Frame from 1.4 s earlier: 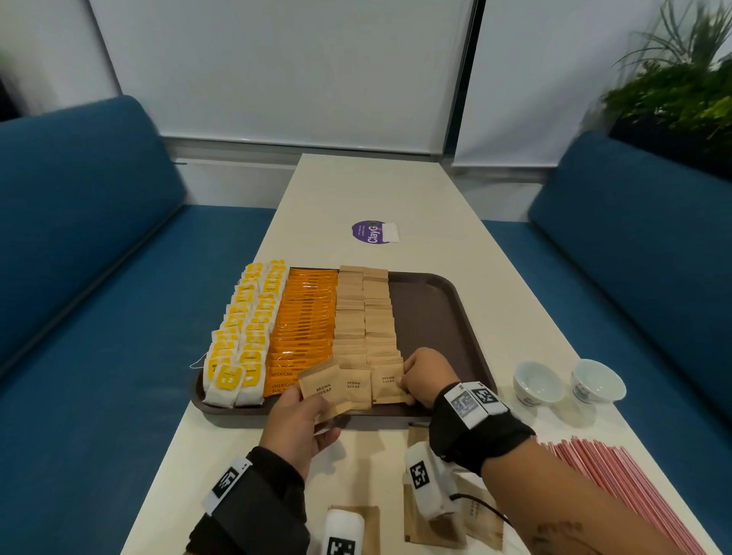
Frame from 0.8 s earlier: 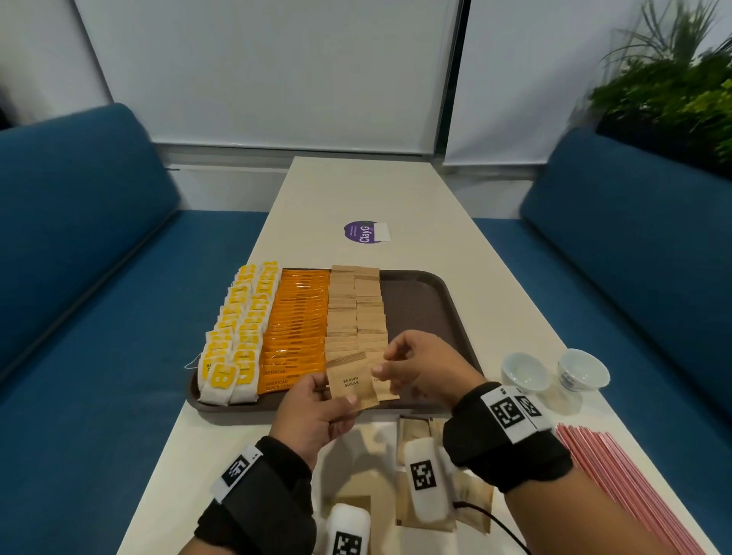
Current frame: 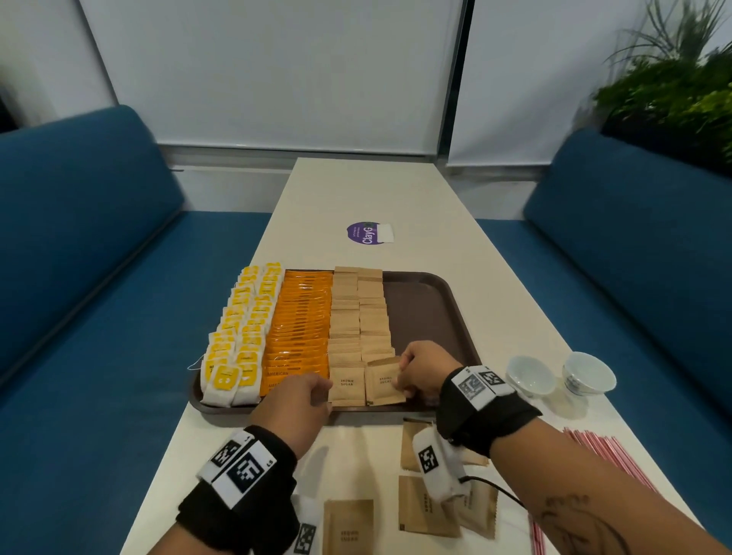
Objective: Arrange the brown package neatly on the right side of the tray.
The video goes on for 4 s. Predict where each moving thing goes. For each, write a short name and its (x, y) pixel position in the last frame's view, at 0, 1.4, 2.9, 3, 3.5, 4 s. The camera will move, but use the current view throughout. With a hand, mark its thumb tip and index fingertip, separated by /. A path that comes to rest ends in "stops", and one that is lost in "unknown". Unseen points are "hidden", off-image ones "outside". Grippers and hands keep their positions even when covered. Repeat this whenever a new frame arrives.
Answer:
stack of brown packets: (440, 498) (440, 498) (440, 498) (440, 498) (433, 487) (449, 456)
brown sugar packet: (385, 381) (368, 342) (380, 366) stops
left hand: (328, 400)/(334, 381) (327, 400)/(336, 388) (364, 445)/(358, 400) (378, 478)/(376, 425) (348, 533)/(357, 481) (416, 466)/(413, 453)
right hand: (393, 377)/(399, 367) (382, 352)/(377, 334) (415, 354)/(415, 324) (437, 407)/(438, 377) (429, 526)/(436, 460) (457, 440)/(459, 436)

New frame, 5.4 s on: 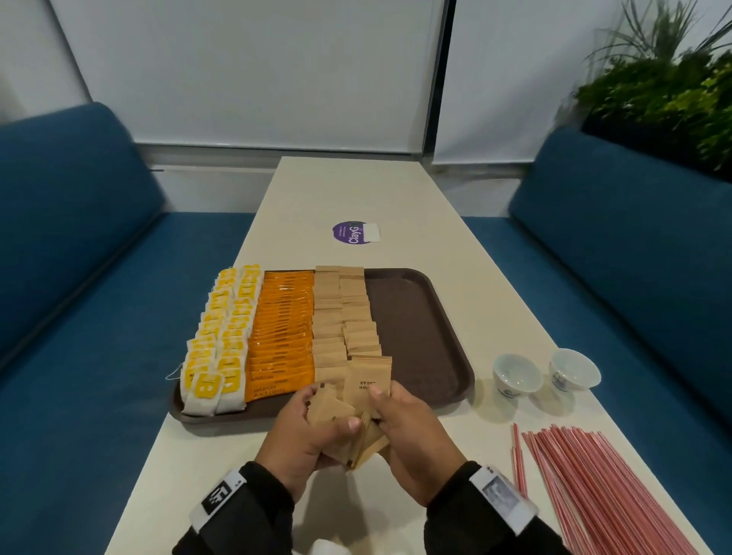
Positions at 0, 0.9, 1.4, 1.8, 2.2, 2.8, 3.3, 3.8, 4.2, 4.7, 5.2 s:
stack of brown packets: (347, 423) (313, 425) (322, 422) (327, 415) (314, 416) (314, 409) (305, 411) (310, 411) (328, 413) (324, 417) (312, 410)
brown sugar packet: (368, 382) (371, 376) (366, 369) (363, 362) (363, 362) hidden hidden hidden hidden hidden hidden
brown sugar packet: hidden hidden hidden hidden (357, 407) (369, 382) (370, 376) (365, 371) hidden hidden hidden
brown sugar packet: hidden hidden hidden hidden hidden hidden hidden hidden hidden (342, 381) (377, 371)
left hand: (366, 428)/(346, 383) (344, 433)/(314, 398) (334, 428)/(319, 394) (339, 422)/(325, 384) (328, 411)/(313, 383) (327, 407)/(312, 376) (318, 413)/(300, 384) (324, 414)/(305, 384) (352, 428)/(324, 385) (337, 422)/(324, 390) (313, 410)/(303, 387)
right hand: (371, 383)/(350, 377) (379, 356)/(381, 367) (369, 355)/(374, 351) (354, 393)/(364, 376) (365, 416)/(366, 393) (369, 386)/(370, 385) (369, 373)/(375, 360) (365, 379)/(370, 340) (337, 390)/(349, 389) (351, 375)/(359, 372) (377, 350)/(374, 349)

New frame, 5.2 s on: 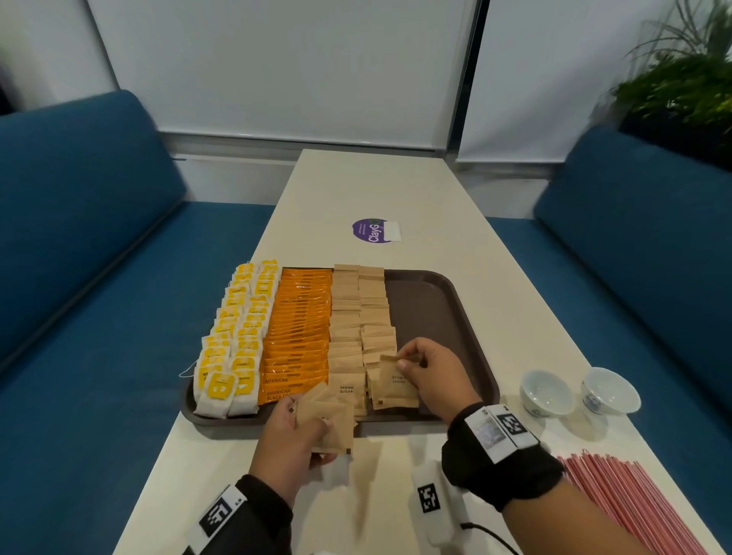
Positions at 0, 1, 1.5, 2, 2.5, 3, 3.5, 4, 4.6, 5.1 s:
stack of brown packets: (327, 419) (338, 414) (330, 404) (334, 409) (336, 404) (363, 397) (377, 379) (377, 412) (389, 384) (380, 388)
brown sugar packet: (397, 381) hidden hidden (378, 392) hidden hidden hidden hidden hidden hidden
brown sugar packet: hidden hidden (366, 411) (399, 379) (380, 387) hidden hidden hidden hidden hidden
left hand: (329, 419)/(319, 394) (346, 423)/(327, 389) (341, 412)/(336, 388) (326, 401)/(331, 389) (328, 400)/(330, 389) (363, 391)/(362, 365) (332, 371)/(342, 356) (364, 393)/(368, 375) (342, 393)/(345, 376) (348, 406)/(349, 383)
right hand: (397, 358)/(395, 358) (359, 392)/(376, 378) (368, 436)/(376, 400) (407, 370)/(400, 371) (384, 383)/(387, 377) (385, 368)/(394, 370) (386, 383)/(397, 367) (377, 387)/(379, 382) (396, 374)/(386, 361) (382, 387)/(389, 350)

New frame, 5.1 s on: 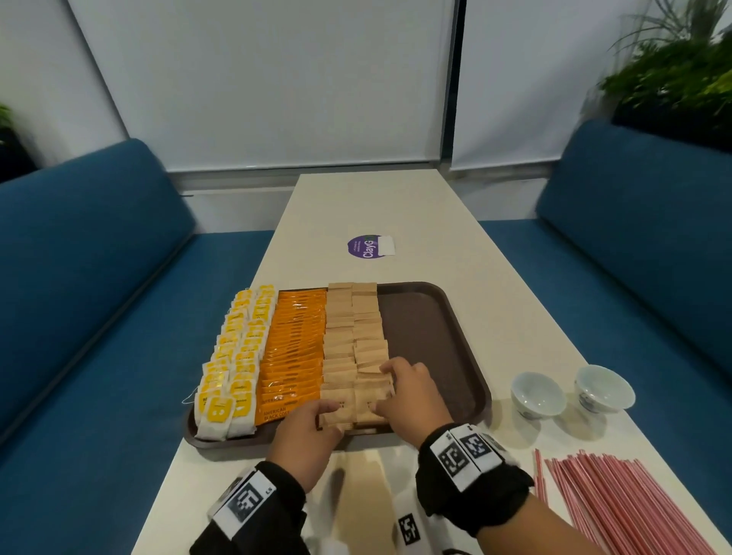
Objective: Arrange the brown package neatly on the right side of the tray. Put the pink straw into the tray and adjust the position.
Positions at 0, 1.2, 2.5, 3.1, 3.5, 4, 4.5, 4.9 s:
bundle of pink straws: (623, 503) (611, 540) (536, 470) (536, 457) (473, 414) (430, 439) (431, 453) (430, 438)
left hand: (339, 421)/(341, 398) (530, 522)/(542, 518) (524, 516)/(540, 515) (466, 497)/(476, 490) (420, 425)/(473, 456) (384, 376)/(404, 364) (446, 417)/(462, 398) (454, 461)/(467, 412)
right hand: (372, 400)/(379, 363) (578, 490)/(627, 507) (563, 489)/(559, 478) (539, 482)/(540, 483) (439, 417)/(444, 410) (392, 462)/(402, 457) (403, 483)/(400, 474) (395, 474)/(388, 471)

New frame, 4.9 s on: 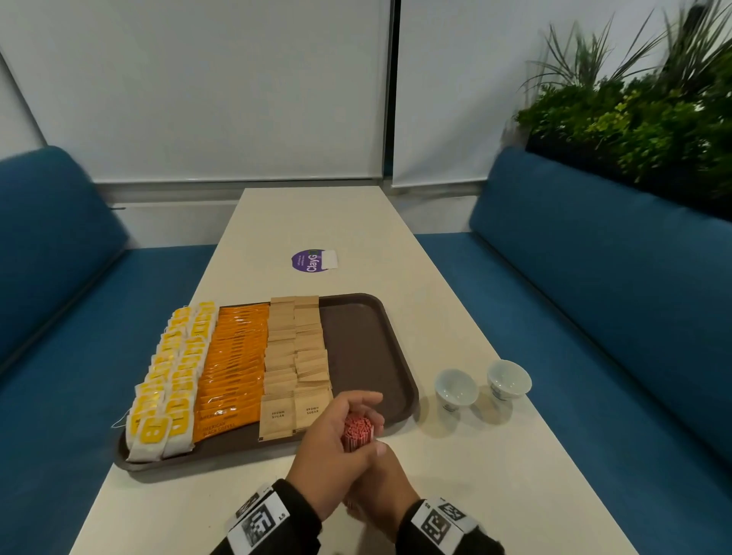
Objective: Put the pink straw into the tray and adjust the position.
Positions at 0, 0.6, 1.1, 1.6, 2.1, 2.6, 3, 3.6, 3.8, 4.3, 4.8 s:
brown plastic tray: (270, 372) (270, 372) (270, 372) (270, 372) (270, 372) (270, 372) (270, 372) (275, 370) (276, 370) (282, 360) (306, 336)
bundle of pink straws: (358, 433) (353, 418) (354, 334) (354, 342) (352, 332) (353, 331) (357, 342) stops
left hand: (378, 451)/(387, 406) (359, 370)/(359, 356) (339, 339)/(348, 338) (340, 341)/(347, 342) (353, 350)/(352, 352) (354, 353)/(353, 353) (339, 321)/(346, 320) (217, 446)/(234, 439) (211, 446)/(228, 433) (235, 419)/(243, 411) (268, 375)/(274, 369)
right hand: (330, 471)/(321, 468) (331, 448)/(327, 437) (338, 341)/(353, 341) (355, 344)/(371, 333) (365, 353)/(364, 345) (365, 349)/(366, 342) (360, 315)/(361, 308) (365, 426)/(364, 425) (369, 416)/(358, 412) (366, 398)/(362, 398) (383, 365)/(381, 367)

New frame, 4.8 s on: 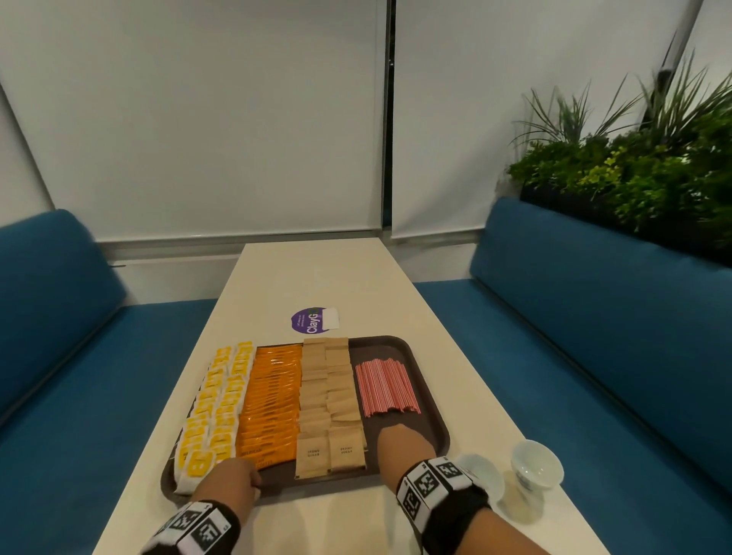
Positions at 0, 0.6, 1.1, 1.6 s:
small white cup: (482, 476) (482, 476) (482, 476) (494, 462)
small white cup: (536, 466) (536, 466) (520, 444) (504, 423)
left hand: (263, 467)/(269, 458) (262, 478)/(266, 469) (488, 509)/(467, 439) (503, 486)/(479, 430)
right hand: (393, 451)/(390, 450) (394, 460)/(391, 459) (514, 449)/(485, 409) (515, 434)/(488, 404)

